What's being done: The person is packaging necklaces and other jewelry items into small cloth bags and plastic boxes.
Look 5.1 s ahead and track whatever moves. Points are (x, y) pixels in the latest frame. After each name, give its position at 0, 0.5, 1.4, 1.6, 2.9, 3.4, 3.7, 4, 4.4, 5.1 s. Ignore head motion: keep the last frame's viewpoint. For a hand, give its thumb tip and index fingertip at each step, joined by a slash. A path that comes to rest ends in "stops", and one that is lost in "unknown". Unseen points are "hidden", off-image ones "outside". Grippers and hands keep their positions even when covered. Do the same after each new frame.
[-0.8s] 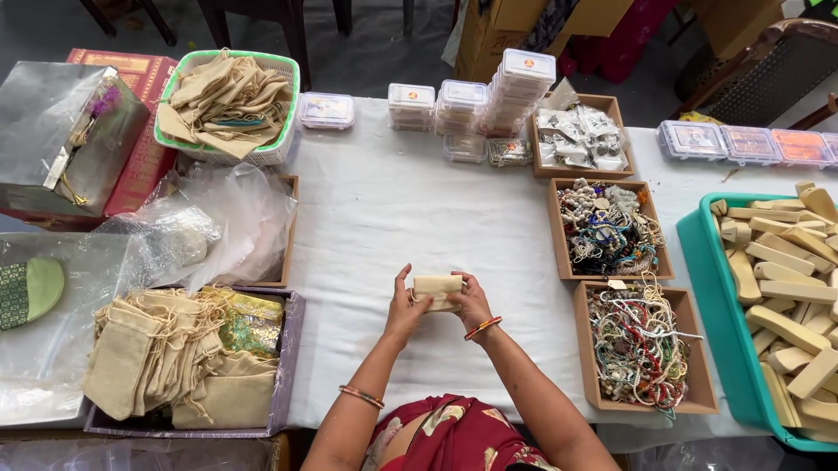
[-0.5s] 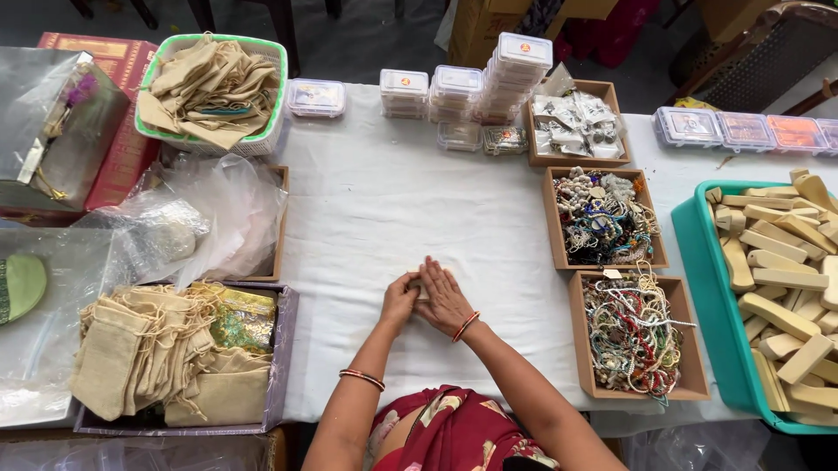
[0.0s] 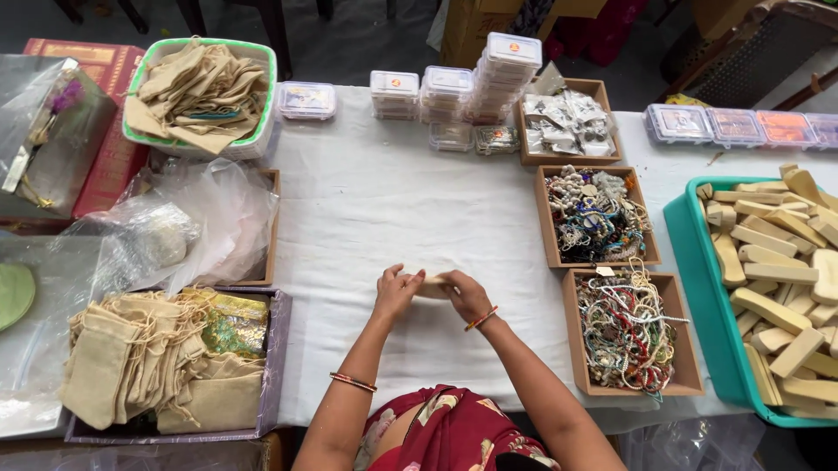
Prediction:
folded beige cloth pouch: (433, 287) (439, 289) (449, 292) (455, 292) (457, 289) (443, 283) (407, 289) (396, 288) stops
left hand: (418, 275)/(414, 285) (414, 285)/(417, 290) (256, 313)/(230, 308) (68, 434)/outside (392, 298)/(384, 271) (386, 298)/(377, 280) (385, 298)/(382, 298) (394, 312)/(379, 284) (387, 302)/(377, 281) (390, 310)/(384, 273)
right hand: (441, 287)/(436, 279) (400, 297)/(404, 267) (454, 287)/(449, 282) (464, 286)/(454, 283) (466, 286)/(458, 279) (455, 281)/(447, 268) (422, 283)/(408, 277) (409, 287)/(400, 288) (409, 295)/(399, 292) (403, 288)/(421, 278)

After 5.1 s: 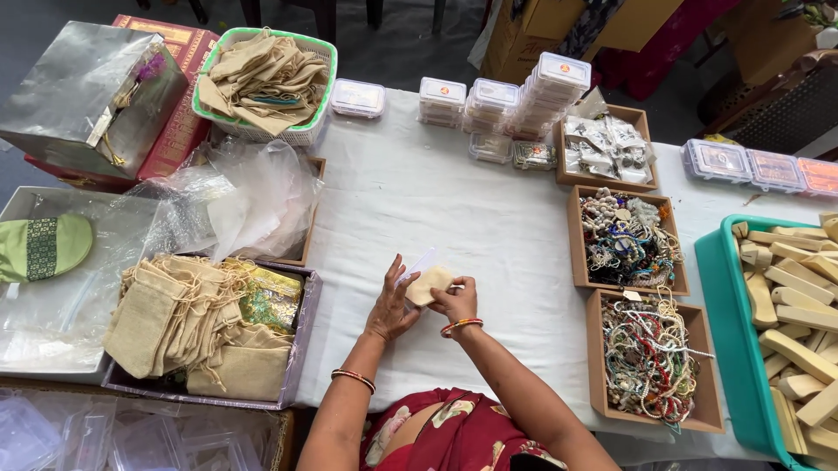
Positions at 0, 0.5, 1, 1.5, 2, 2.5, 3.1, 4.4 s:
small clear plastic box: (419, 279) (422, 282) (420, 290) (421, 286) (427, 275) (437, 274) (437, 275) (433, 281)
left hand: (420, 308)/(419, 271) (430, 312)/(424, 293) (411, 292)/(409, 275) (417, 294)/(414, 278) (418, 281)/(421, 263) (434, 295)/(430, 286) (432, 303)/(423, 290) (424, 303)/(425, 278)
right hand: (434, 288)/(452, 281) (437, 293)/(454, 280) (435, 289)/(445, 271) (442, 277)/(447, 274) (430, 301)/(433, 294) (445, 300)/(449, 277) (437, 302)/(440, 285) (449, 298)/(455, 281)

